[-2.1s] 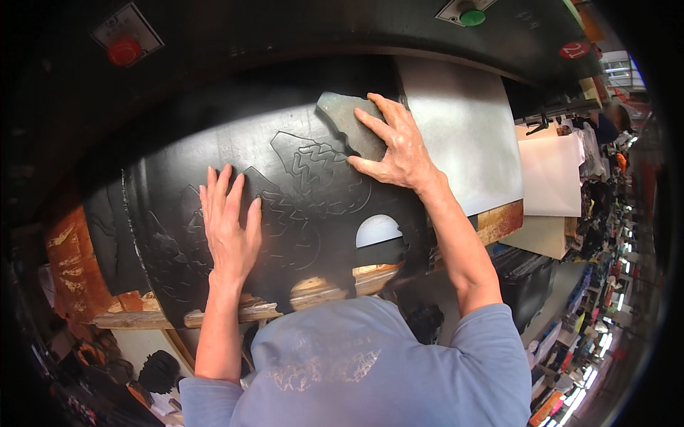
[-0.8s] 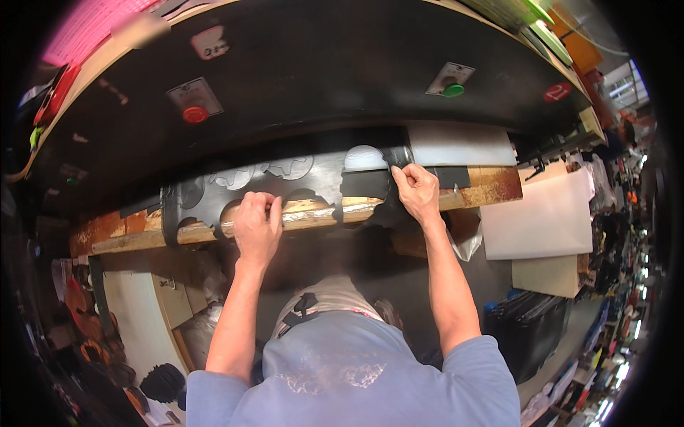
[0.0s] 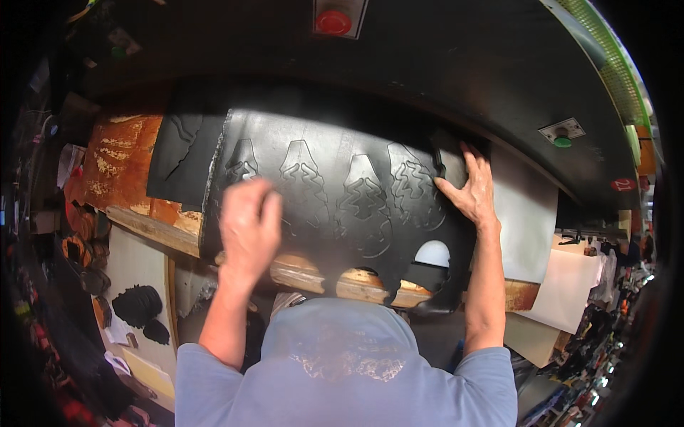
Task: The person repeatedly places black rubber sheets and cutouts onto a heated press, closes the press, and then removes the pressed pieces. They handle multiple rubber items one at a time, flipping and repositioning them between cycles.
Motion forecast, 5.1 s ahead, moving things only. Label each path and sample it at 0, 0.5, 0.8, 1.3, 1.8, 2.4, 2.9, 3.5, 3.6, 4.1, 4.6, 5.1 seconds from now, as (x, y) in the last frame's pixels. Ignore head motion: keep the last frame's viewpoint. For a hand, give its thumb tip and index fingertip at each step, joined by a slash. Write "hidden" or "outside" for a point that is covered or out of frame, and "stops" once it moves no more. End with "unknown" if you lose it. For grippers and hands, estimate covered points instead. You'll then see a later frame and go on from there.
sole-shaped metal cutting die: (451, 162) (496, 203) (492, 218) stops
large black rubber sheet: (337, 181) (337, 181) (337, 181) (336, 178) (355, 158) (351, 156) (351, 156) (350, 159) (354, 158) (341, 158) (341, 158) (348, 150)
black rubber sole cutouts: (240, 171) (240, 171) (240, 171) (234, 181) (248, 178) (293, 222) (295, 187) (298, 189) (298, 189) (342, 216) (356, 208) (360, 204)
left hand: (269, 199)/(266, 188) (237, 177)/(224, 158) (237, 175)/(218, 155) (230, 168)/(229, 175) (242, 153)/(253, 156) (242, 187)/(254, 180) (273, 165)/(271, 158) (287, 165)/(284, 148) (292, 165)/(290, 149) (253, 184)/(259, 171) (323, 182)/(316, 173) (329, 178)/(325, 165)
right hand: (440, 180)/(463, 146) (484, 208)/(508, 193) (385, 177)/(399, 156) (248, 183)/(247, 147) (263, 177)/(267, 159) (315, 184)/(330, 179) (301, 161)/(306, 134) (293, 180)/(311, 132) (294, 178)/(312, 133) (349, 213)/(350, 202) (357, 194)/(372, 178) (353, 196)/(373, 168)

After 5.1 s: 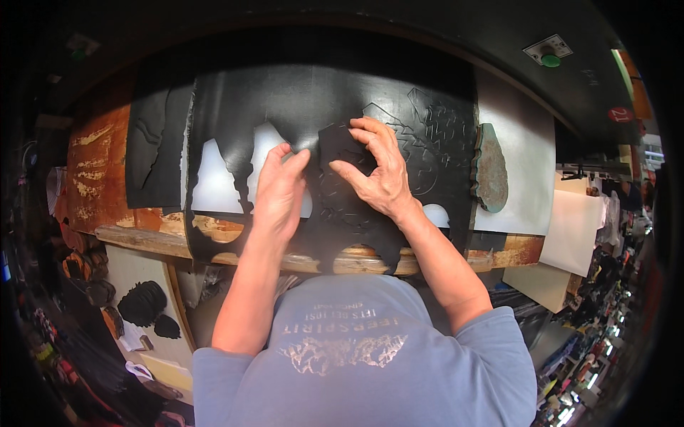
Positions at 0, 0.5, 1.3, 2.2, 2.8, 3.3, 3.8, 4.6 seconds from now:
large black rubber sheet: (321, 120) (327, 118) (329, 122) (336, 114) (330, 132) (329, 123) (312, 122) (321, 126)
black rubber sole cutouts: (342, 176) (356, 189) (396, 145) (399, 151) (462, 187) (439, 134) (440, 134) (473, 187)
left hand: (306, 153)/(301, 140) (305, 158)/(289, 143) (362, 145)/(360, 138) (363, 125)/(383, 123) (362, 152)/(369, 145) (391, 121)/(394, 128) (412, 114)/(408, 114) (460, 202)/(471, 150)
right hand: (335, 166)/(352, 134) (341, 192)/(349, 167) (386, 135)/(402, 113) (380, 154)/(385, 121) (452, 186)/(462, 172) (427, 126)/(437, 105) (427, 130)/(431, 92) (460, 192)/(493, 176)

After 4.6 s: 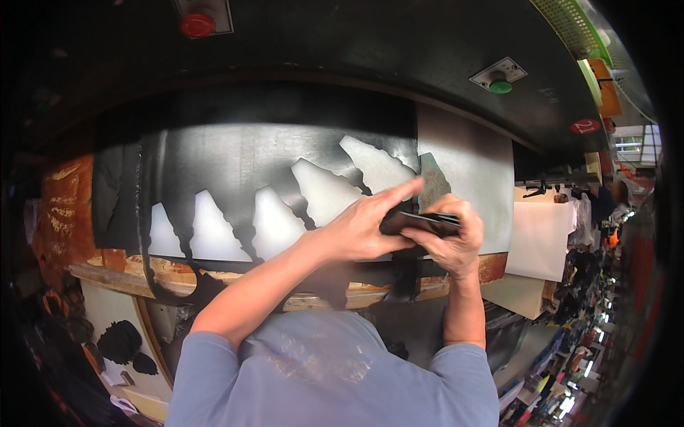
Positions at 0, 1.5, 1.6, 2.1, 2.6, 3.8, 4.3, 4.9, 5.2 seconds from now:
sole-shaped metal cutting die: (433, 181) hidden hidden (428, 181) (438, 185) (301, 174) (260, 189) (194, 171) (193, 176)
large black rubber sheet: (273, 171) (273, 171) (273, 171) (273, 171) (270, 176) (252, 193) (256, 181) (273, 185) (273, 185)
black rubber sole cutouts: (417, 224) (140, 364) (146, 361) hidden hidden hidden hidden hidden hidden
left hand: (404, 239)/(414, 186) (146, 361)/(146, 363) (151, 360)/(152, 366) (180, 300)/(180, 293) (259, 214)/(256, 216) (164, 195)/(154, 190) (175, 168)/(166, 178) (180, 202)/(173, 172) (180, 207)/(175, 182)
right hand: (402, 231)/(436, 212) (359, 166)/(364, 153) (357, 169)/(363, 156) (423, 179)/(450, 162) (427, 207)/(454, 178) (318, 208)/(319, 154) (306, 217)/(265, 164) (231, 185)/(230, 146) (230, 185)/(220, 158)

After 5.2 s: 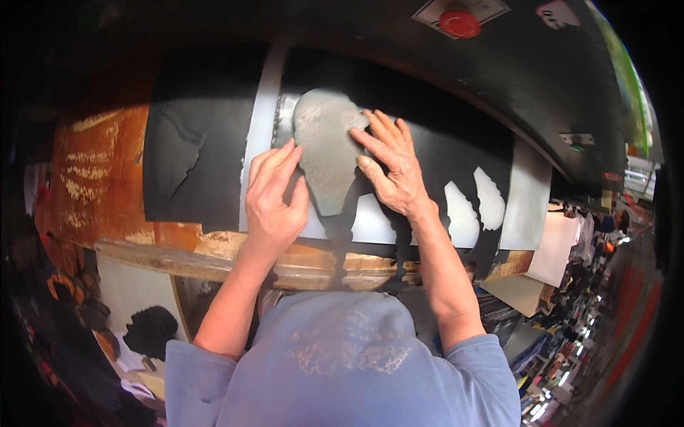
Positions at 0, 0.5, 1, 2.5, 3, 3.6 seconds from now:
sole-shaped metal cutting die: (327, 147) (315, 156) hidden (386, 194) (373, 195) hidden
worn wooden sliding press table: (305, 267) (345, 254) (352, 218) (317, 307) (345, 303) (376, 286)
left hand: (294, 180)/(298, 151) (319, 251)/(318, 253) (322, 207)/(317, 211) (276, 231)/(276, 204) (331, 296)/(337, 295) (342, 277)/(347, 275)
right hand: (361, 164)/(353, 133) (531, 186)/(519, 183) (509, 206)/(498, 215) (369, 234)/(387, 186) (358, 222)/(379, 185) (501, 246)/(493, 250)

